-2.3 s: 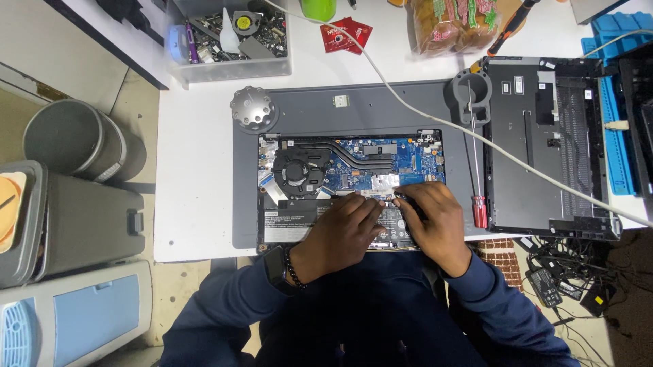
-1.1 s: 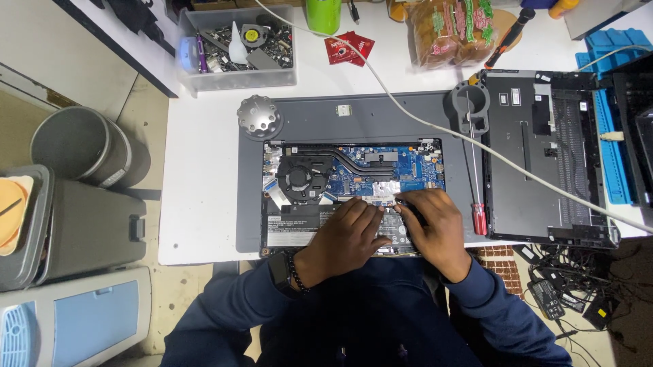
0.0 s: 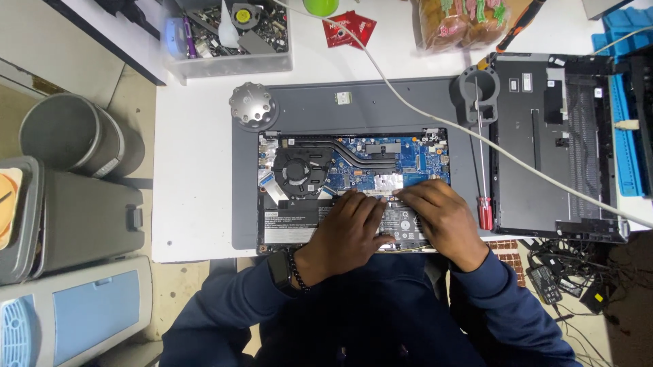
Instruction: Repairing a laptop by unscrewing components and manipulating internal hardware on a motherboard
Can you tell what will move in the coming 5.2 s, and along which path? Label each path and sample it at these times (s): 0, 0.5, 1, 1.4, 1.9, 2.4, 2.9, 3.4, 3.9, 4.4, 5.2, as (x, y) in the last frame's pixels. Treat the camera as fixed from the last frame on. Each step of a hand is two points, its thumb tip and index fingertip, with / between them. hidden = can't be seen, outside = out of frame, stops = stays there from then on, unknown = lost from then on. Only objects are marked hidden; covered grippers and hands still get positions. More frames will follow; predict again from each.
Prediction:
left hand: (395, 237)/(385, 202) (397, 239)/(385, 198) (395, 240)/(384, 197) (395, 243)/(383, 197) (398, 246)/(385, 198) (398, 248)/(384, 199) (398, 248)/(383, 200) (399, 248)/(384, 200) (399, 248)/(386, 201) (401, 254)/(392, 201) (402, 253)/(390, 200)
right hand: (413, 204)/(400, 200) (406, 197)/(405, 191) (400, 194)/(400, 189) (409, 197)/(400, 195) (407, 202)/(401, 200) (407, 200)/(403, 198) (408, 204)/(404, 203) (405, 205)/(402, 205) (415, 204)/(407, 207) (431, 198)/(412, 198) (420, 210)/(404, 205)

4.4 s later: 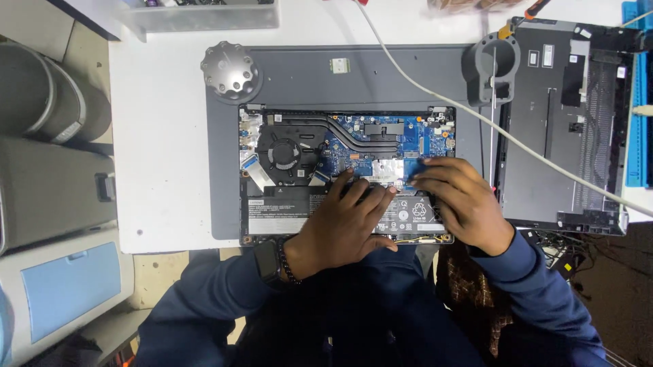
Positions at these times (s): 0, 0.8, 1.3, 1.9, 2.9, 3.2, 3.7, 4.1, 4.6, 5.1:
right hand: (435, 189)/(414, 188) (422, 201)/(404, 194) (413, 206)/(401, 192) (413, 204)/(398, 188) (429, 196)/(414, 188) (429, 197)/(415, 188) (425, 200)/(414, 192) (426, 200)/(413, 193) (413, 205)/(401, 201) (408, 205)/(399, 200)

